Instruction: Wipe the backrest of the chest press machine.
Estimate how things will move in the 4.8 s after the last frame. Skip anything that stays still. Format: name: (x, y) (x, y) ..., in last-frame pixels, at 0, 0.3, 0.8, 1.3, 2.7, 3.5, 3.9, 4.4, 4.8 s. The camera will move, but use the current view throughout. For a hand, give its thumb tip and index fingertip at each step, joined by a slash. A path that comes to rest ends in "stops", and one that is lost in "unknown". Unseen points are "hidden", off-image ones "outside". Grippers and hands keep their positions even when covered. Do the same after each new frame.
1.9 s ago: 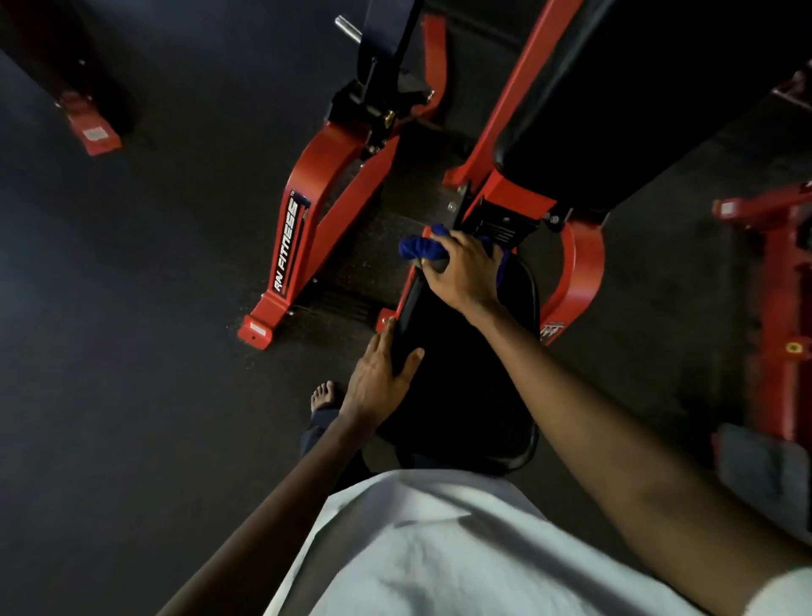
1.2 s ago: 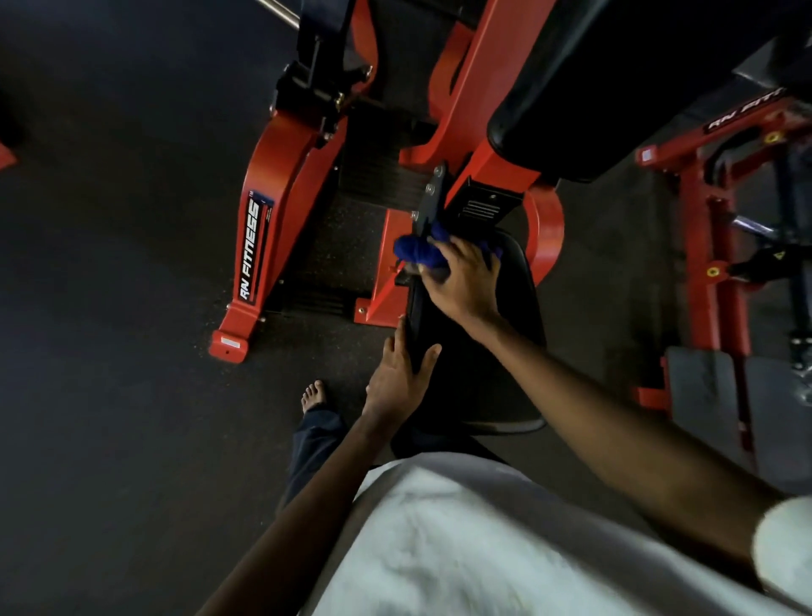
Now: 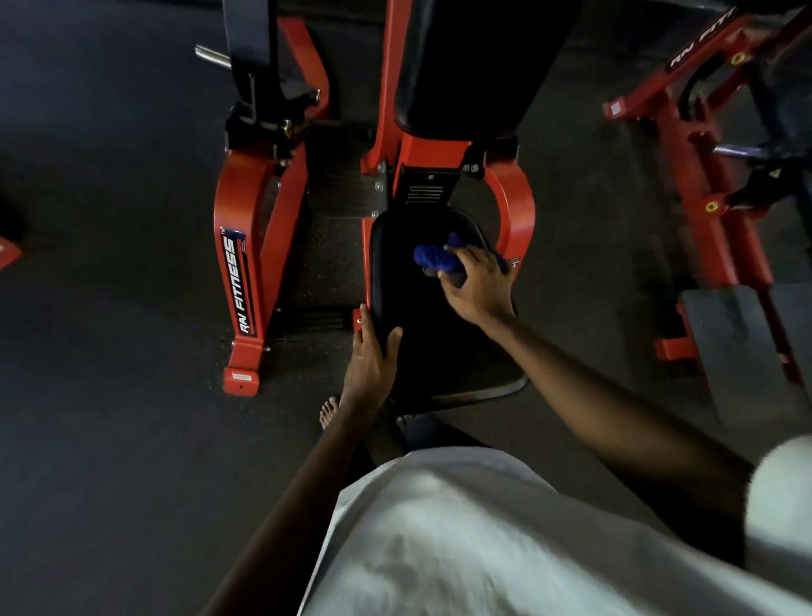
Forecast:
blue cleaning cloth: (444, 259) (462, 254) (493, 257) (513, 307) (499, 347) (454, 313) (415, 298) (365, 261) (357, 231)
left hand: (399, 332)/(364, 304) (405, 329)/(384, 300) (420, 354)/(383, 331) (425, 357)/(383, 334) (420, 382)/(383, 349) (407, 375)/(375, 353) (425, 364)/(366, 362) (426, 366)/(365, 367) (425, 368)/(362, 369)
right hand: (444, 276)/(451, 251) (462, 283)/(468, 257) (491, 270)/(496, 256) (513, 324)/(513, 302) (499, 371)/(502, 343) (464, 326)/(457, 297) (425, 313)/(413, 286) (372, 278)/(372, 254) (364, 239)/(370, 221)

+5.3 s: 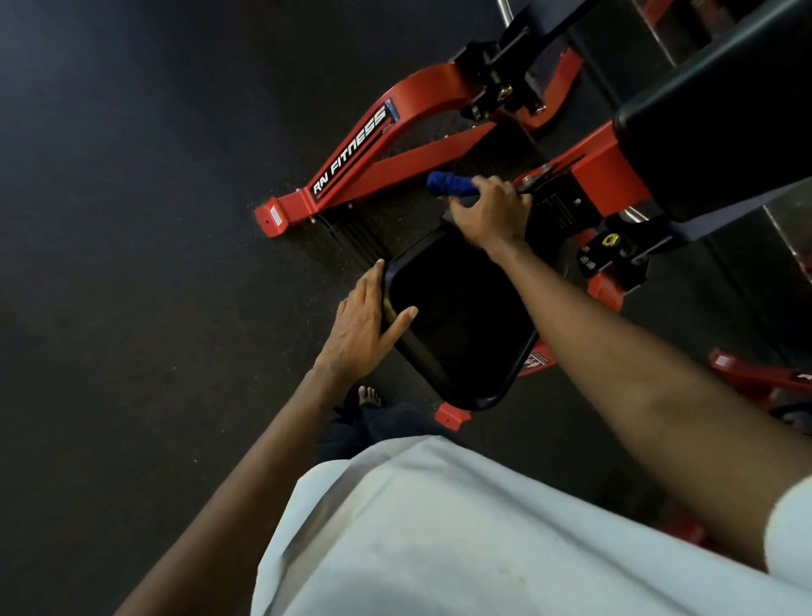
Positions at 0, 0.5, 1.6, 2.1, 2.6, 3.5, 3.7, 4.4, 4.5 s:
blue cleaning cloth: (457, 188) (428, 208) (443, 307) (466, 299) (485, 346) (431, 310) (418, 297) (397, 301) (428, 340)
left hand: (412, 309)/(378, 261) (396, 314)/(369, 281) (392, 294)/(403, 252) (413, 269)/(437, 238) (411, 267)/(444, 245) (429, 242)/(465, 248) (443, 227)/(478, 236) stops
right hand: (455, 201)/(470, 196) (424, 222)/(439, 214) (440, 326)/(460, 304) (454, 316)/(479, 312) (453, 345)/(477, 370) (405, 298)/(434, 334) (390, 285)/(421, 319) (374, 298)/(409, 320) (402, 325)/(428, 358)

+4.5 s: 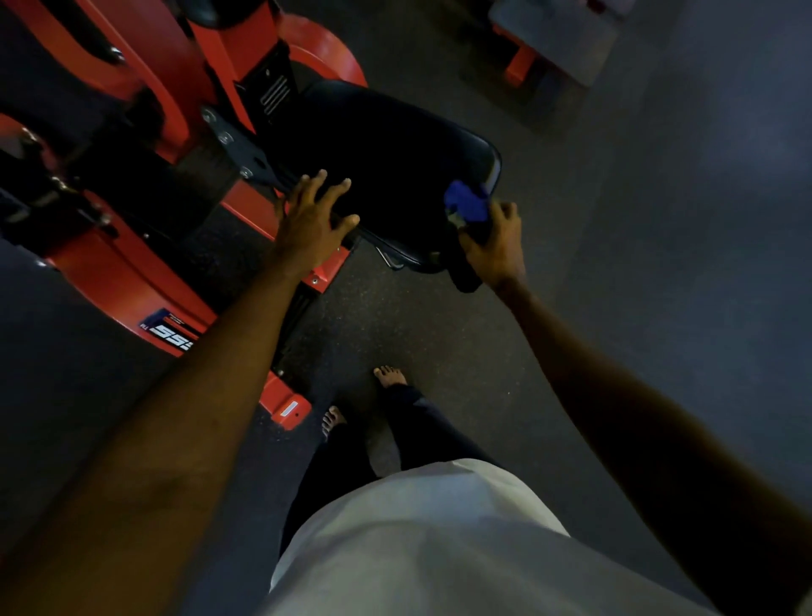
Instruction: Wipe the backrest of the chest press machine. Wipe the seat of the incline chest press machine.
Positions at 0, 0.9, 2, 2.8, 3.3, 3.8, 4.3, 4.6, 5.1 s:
blue cleaning cloth: (466, 211) (383, 223) (451, 136) (447, 183) (256, 404) hidden hidden hidden hidden
left hand: (352, 219)/(344, 182) (325, 186)/(307, 150) (356, 198)/(304, 167) (365, 259)/(323, 250) outside unknown
right hand: (460, 236)/(478, 208) (368, 275)/(344, 227) (440, 161)/(466, 139) (454, 196)/(456, 168) (256, 451)/(244, 406) unknown

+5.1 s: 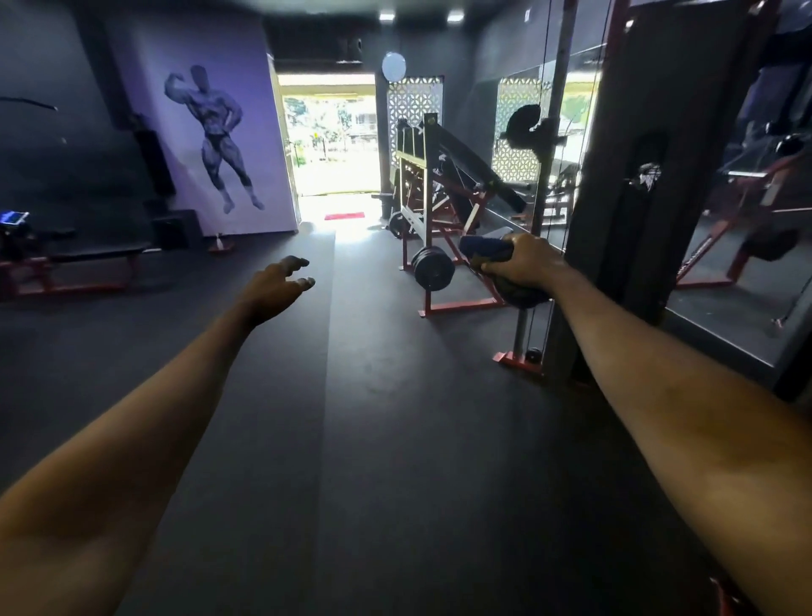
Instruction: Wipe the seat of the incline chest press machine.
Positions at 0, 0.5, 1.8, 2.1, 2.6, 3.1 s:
blue cleaning cloth: (494, 258) (425, 215) (369, 180) (364, 175) (357, 173) (357, 168)
left hand: (311, 279)/(308, 264) (309, 234)/(306, 225) (305, 187)/(304, 184) (307, 181)/(306, 178) (309, 172)/(308, 170) (317, 169)/(317, 167)
right hand: (476, 263)/(491, 249) (414, 221)/(422, 213) (362, 178)/(366, 174) (358, 172)/(362, 170) (349, 169)/(353, 168) (352, 166)/(356, 164)

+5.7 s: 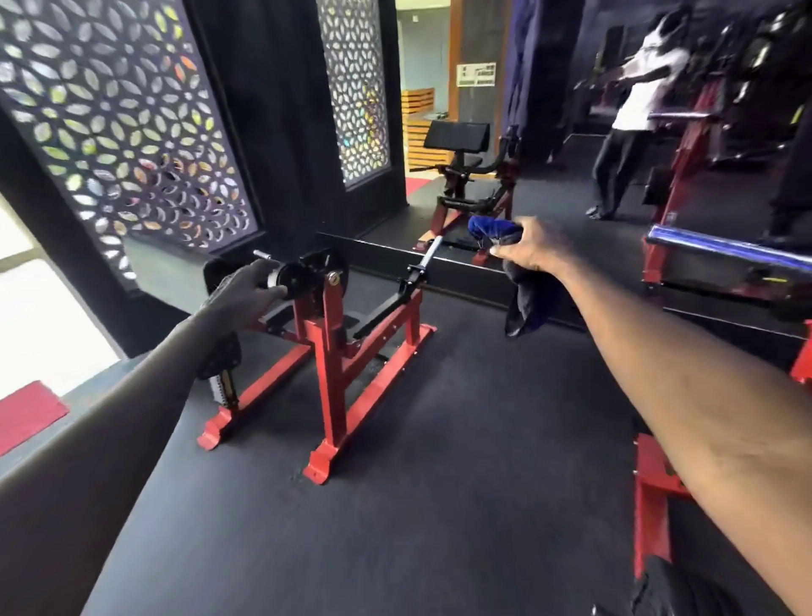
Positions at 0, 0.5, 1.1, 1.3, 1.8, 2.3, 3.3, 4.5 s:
blue cleaning cloth: (514, 258) (529, 203) (606, 177) (630, 174) (717, 176) outside outside outside
left hand: (285, 284)/(280, 263) (372, 202)/(372, 190) (485, 165)/(489, 158) (519, 161)/(524, 154) (623, 149)/(634, 143) (740, 154)/(757, 149) outside outside
right hand: (487, 252)/(503, 234) (509, 192)/(529, 186) (590, 164)/(607, 164) (616, 160)/(633, 159) (709, 160)/(730, 165) outside outside outside

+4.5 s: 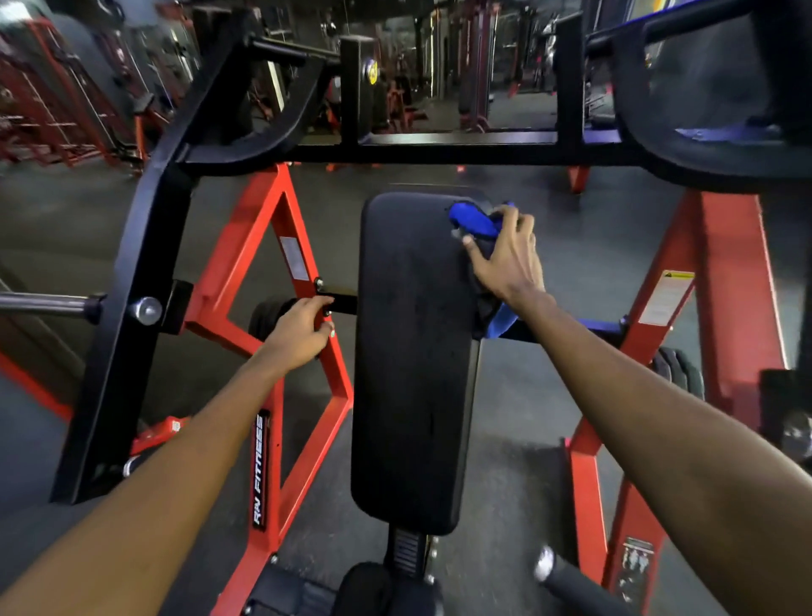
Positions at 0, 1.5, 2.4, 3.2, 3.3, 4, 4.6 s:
blue cleaning cloth: (482, 248) (443, 206) (427, 206) (423, 199) (427, 208) (405, 204) (370, 206)
left hand: (330, 325)/(330, 301) (374, 255)/(357, 233) (377, 260)/(359, 233) (375, 259)/(361, 235) (375, 259)/(362, 236) (364, 269)/(353, 240) (361, 292)/(352, 265)
right hand: (463, 239)/(493, 223) (433, 207)/(453, 181) (417, 213)/(434, 184) (414, 205)/(435, 186) (412, 222)/(441, 200) (395, 209)/(417, 187) (360, 224)/(375, 192)

